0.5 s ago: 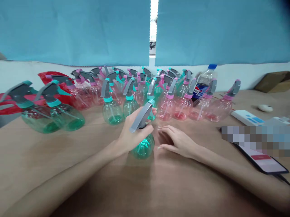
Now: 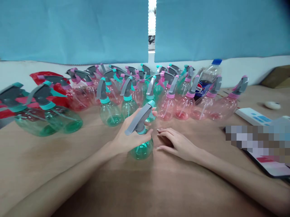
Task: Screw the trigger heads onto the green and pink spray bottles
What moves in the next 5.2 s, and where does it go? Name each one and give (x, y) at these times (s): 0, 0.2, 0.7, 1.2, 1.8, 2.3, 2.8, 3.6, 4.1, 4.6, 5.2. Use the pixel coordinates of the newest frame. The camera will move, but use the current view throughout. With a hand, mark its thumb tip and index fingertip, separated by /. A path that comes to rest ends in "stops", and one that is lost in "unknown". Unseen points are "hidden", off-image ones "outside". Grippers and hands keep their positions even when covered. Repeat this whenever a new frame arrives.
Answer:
left hand: (151, 129)/(155, 110) (152, 130)/(155, 110) (150, 129)/(155, 115) (147, 130)/(152, 119) (150, 128)/(153, 113) unknown

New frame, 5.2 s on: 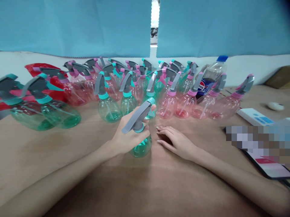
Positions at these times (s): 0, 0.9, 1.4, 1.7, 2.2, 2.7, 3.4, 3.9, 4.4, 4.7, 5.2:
left hand: (148, 128)/(156, 112) (153, 127)/(159, 109) (152, 128)/(158, 111) (154, 126)/(158, 110) (147, 128)/(155, 116) (148, 128)/(151, 121) (147, 128)/(156, 106) (148, 127)/(156, 108) stops

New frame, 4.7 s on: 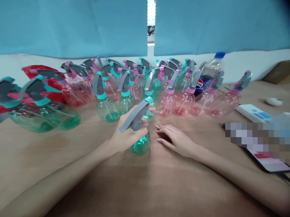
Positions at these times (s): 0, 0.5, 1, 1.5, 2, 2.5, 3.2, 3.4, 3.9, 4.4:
left hand: (147, 125)/(154, 108) (146, 126)/(155, 108) (147, 125)/(154, 109) (145, 126)/(152, 117) (145, 128)/(148, 120) (147, 125)/(155, 111) (150, 127)/(153, 105) (148, 129)/(153, 106) (149, 127)/(152, 108) (147, 127)/(152, 111)

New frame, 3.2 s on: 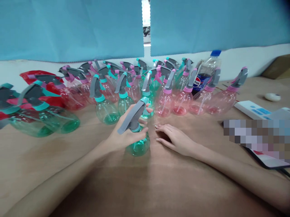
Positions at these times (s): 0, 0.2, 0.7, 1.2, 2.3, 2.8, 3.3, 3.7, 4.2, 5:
green spray bottle with grey trigger head: (136, 136) (136, 136) (136, 136) (136, 136) (136, 136) (139, 136) (139, 136) (140, 136) (86, 152) (82, 121)
left hand: (148, 127)/(150, 106) (147, 129)/(150, 107) (147, 128)/(149, 108) (146, 127)/(150, 112) (145, 127)/(150, 111) (151, 127)/(150, 111) (154, 130)/(150, 115) (151, 145)/(145, 124) (96, 161)/(87, 137) (90, 125)/(78, 113)
right hand: (159, 141)/(155, 134) (158, 140)/(155, 134) (158, 141)/(156, 134) (158, 141)/(156, 134) (158, 141)/(156, 134) (158, 141)/(155, 134) (159, 140)/(156, 133) (158, 140)/(156, 134) (131, 133)/(129, 125) (92, 115)/(102, 105)

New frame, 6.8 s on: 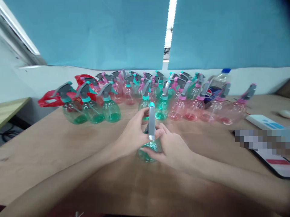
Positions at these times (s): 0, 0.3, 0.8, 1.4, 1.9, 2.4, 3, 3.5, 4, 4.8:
green spray bottle with grey trigger head: (150, 143) (167, 140) (155, 124) (154, 125) (154, 125) (153, 126) (154, 125) stops
left hand: (162, 132)/(156, 111) (179, 128)/(183, 116) (162, 114)/(168, 105) (160, 117)/(166, 109) (159, 118)/(162, 115) (160, 117)/(165, 107) (164, 116)/(168, 106) (163, 118)/(168, 103) (164, 119)/(170, 105) (164, 119)/(171, 105)
right hand: (145, 147)/(148, 132) (162, 152)/(168, 133) (171, 141)/(168, 126) (172, 138)/(168, 127) stops

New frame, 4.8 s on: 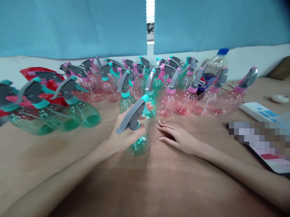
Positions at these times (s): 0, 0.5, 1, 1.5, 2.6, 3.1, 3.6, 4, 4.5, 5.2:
left hand: (145, 126)/(154, 107) (146, 125)/(152, 105) (144, 125)/(149, 111) (143, 125)/(149, 110) (144, 125)/(151, 109) (145, 124)/(151, 109) (144, 126)/(149, 112) (141, 127)/(146, 117) (142, 126)/(147, 114) (143, 123)/(145, 111)

